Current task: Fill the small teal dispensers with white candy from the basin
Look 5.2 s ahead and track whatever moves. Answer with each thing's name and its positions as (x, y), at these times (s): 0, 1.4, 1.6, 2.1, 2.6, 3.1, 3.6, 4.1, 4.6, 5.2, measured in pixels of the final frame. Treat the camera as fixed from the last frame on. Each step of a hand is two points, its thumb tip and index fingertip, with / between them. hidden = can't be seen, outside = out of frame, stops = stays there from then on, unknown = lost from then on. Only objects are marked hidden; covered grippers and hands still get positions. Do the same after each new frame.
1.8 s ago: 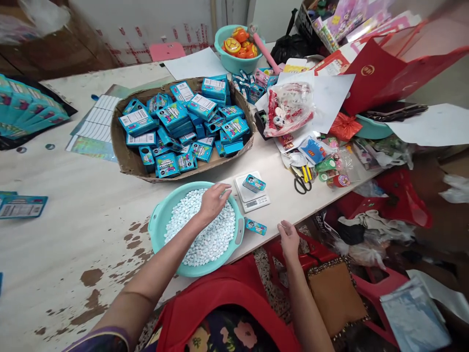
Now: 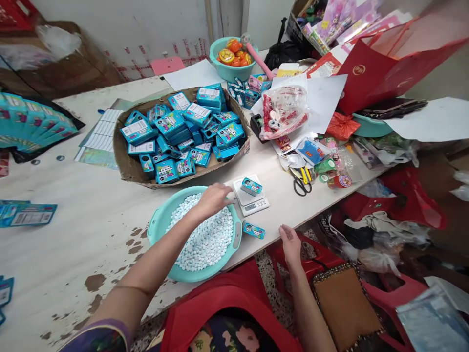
small teal candy dispenser: (254, 231) (233, 228) (217, 231) (208, 233) (225, 210) (247, 196) (252, 185) stops
small teal candy dispenser: (184, 167) (184, 167) (184, 167) (184, 167) (184, 167) (189, 167) (178, 168) (218, 236) (241, 261) (227, 242)
left hand: (232, 201)/(235, 192) (198, 217)/(197, 226) (176, 210)/(184, 219) (169, 206)/(178, 223) (182, 186)/(186, 188) (187, 175)/(187, 159) (187, 177)/(174, 153) (209, 242)/(224, 220) (223, 210)/(222, 204) (202, 216)/(203, 224)
right hand: (281, 228)/(282, 226) (222, 233)/(231, 221) (209, 238)/(216, 225) (199, 240)/(204, 228) (217, 217)/(225, 204) (241, 199)/(248, 190) (248, 190)/(262, 179) (226, 249)/(238, 215) (242, 257)/(248, 244) (219, 246)/(228, 236)

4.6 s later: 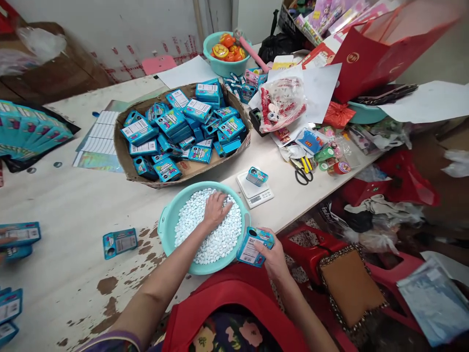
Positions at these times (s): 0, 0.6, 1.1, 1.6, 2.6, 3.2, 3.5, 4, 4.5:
small teal candy dispenser: (255, 247) (239, 230) (223, 230) (223, 225) (221, 219) (216, 217) (222, 223) (228, 224) (211, 231)
left hand: (230, 203)/(229, 197) (212, 209)/(213, 217) (205, 202)/(209, 206) (210, 197)/(211, 205) (210, 198)/(212, 205) (206, 199)/(209, 202) (212, 194)/(213, 194) (219, 212)/(215, 220) (196, 207)/(198, 213)
right hand: (256, 243)/(259, 232) (233, 235)/(240, 224) (220, 233)/(221, 222) (218, 229)/(221, 219) (217, 226)/(220, 216) (213, 223)/(217, 213) (216, 234)/(223, 220) (226, 232)/(233, 220) (212, 236)/(215, 225)

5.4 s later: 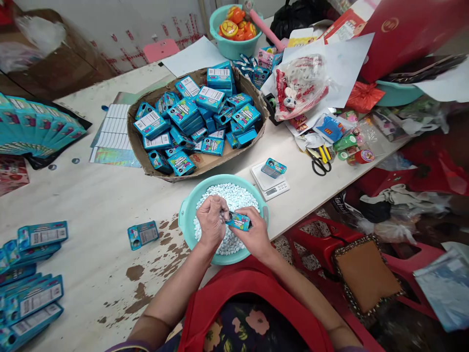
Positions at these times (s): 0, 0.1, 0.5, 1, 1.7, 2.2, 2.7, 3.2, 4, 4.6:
small teal candy dispenser: (273, 168) (273, 168) (273, 168) (273, 168) (273, 168) (272, 176) (254, 199) (251, 195) (271, 168) (271, 168)
small teal candy dispenser: (237, 221) (237, 222) (243, 220) (248, 220) (280, 210) stops
small teal candy dispenser: hidden hidden hidden hidden hidden hidden hidden hidden (237, 157) (265, 236)
left hand: (219, 197)/(225, 211) (219, 196)/(225, 211) (205, 188)/(213, 202) (210, 187)/(216, 199) (229, 197)/(228, 198) (236, 196)/(237, 195) (242, 197)/(252, 197) (240, 194)/(242, 192) (234, 169)/(236, 153) (235, 199)/(229, 193)
right hand: (232, 225)/(233, 215) (232, 226)/(233, 216) (238, 226)/(243, 213) (244, 228)/(249, 214) (282, 201)/(291, 189) (272, 183)/(276, 173) (252, 205)/(252, 193) (254, 202)/(256, 190) (287, 182)/(282, 177) (270, 236)/(272, 218)

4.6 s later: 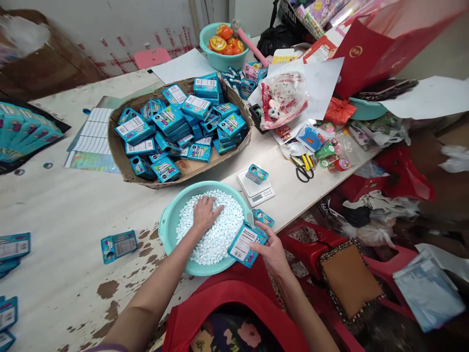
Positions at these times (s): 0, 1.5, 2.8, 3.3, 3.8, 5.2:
small teal candy dispenser: (248, 243) (229, 230) (224, 225) (238, 230) (234, 230) (224, 228)
left hand: (221, 206)/(215, 200) (209, 206)/(210, 210) (201, 206)/(208, 208) (231, 212)/(228, 209) (205, 210)/(208, 215) (204, 203)/(208, 212)
right hand: (252, 244)/(256, 225) (225, 237)/(228, 227) (218, 232)/(221, 220) (233, 237)/(237, 225) (229, 237)/(232, 225) (220, 233)/(221, 221)

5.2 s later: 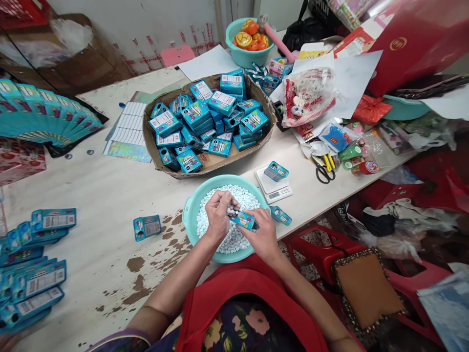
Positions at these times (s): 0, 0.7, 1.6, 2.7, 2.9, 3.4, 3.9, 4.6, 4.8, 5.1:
small teal candy dispenser: (276, 172) (276, 172) (281, 173) (160, 217) stops
small teal candy dispenser: (281, 215) (281, 215) (281, 215) (281, 215) (281, 215) (281, 215) (280, 214) (280, 175) stops
small teal candy dispenser: (243, 220) (240, 220) (303, 220) (276, 172) (276, 172) (274, 172) (164, 238) (156, 239) stops
left hand: (230, 193)/(233, 202) (216, 191)/(227, 202) (275, 173)/(283, 167) (182, 197)/(175, 190) (239, 196)/(238, 191) (254, 192)/(254, 180) (175, 237)/(159, 242) (213, 214)/(208, 207) (232, 212)/(230, 205) (237, 213)/(238, 213)
right hand: (240, 224)/(242, 212) (238, 225)/(242, 213) (303, 223)/(309, 214) (310, 209)/(312, 206) (304, 198)/(306, 194) (274, 174)/(277, 167) (282, 214)/(287, 199) (281, 179)/(288, 168) (296, 187)/(304, 178) (303, 220)/(305, 216)

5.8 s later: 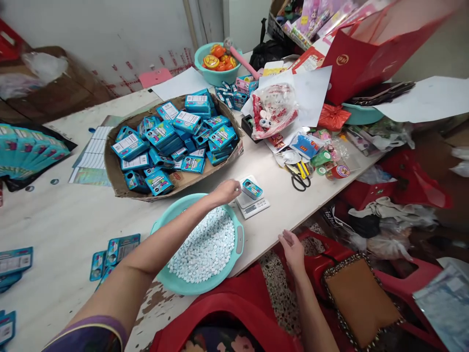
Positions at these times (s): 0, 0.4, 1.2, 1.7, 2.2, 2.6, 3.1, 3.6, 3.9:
small teal candy dispenser: (251, 189) (251, 189) (251, 189) (256, 193) (252, 190) (252, 189) (251, 189) (243, 215) (231, 221)
left hand: (237, 193)/(240, 195) (247, 183)/(251, 185) (244, 184)/(247, 185) (262, 192)/(260, 192) (225, 193)/(227, 193) (215, 232)/(216, 228) (209, 221)/(210, 223) (230, 215)/(237, 214) (216, 226)/(221, 208)
right hand: (280, 236)/(283, 231) (285, 238)/(287, 234) (286, 237)/(288, 233) (281, 225)/(283, 220) (255, 197)/(264, 185) (255, 193)/(262, 183) (248, 192)/(255, 183) (237, 220)/(237, 209) (227, 229)/(225, 217)

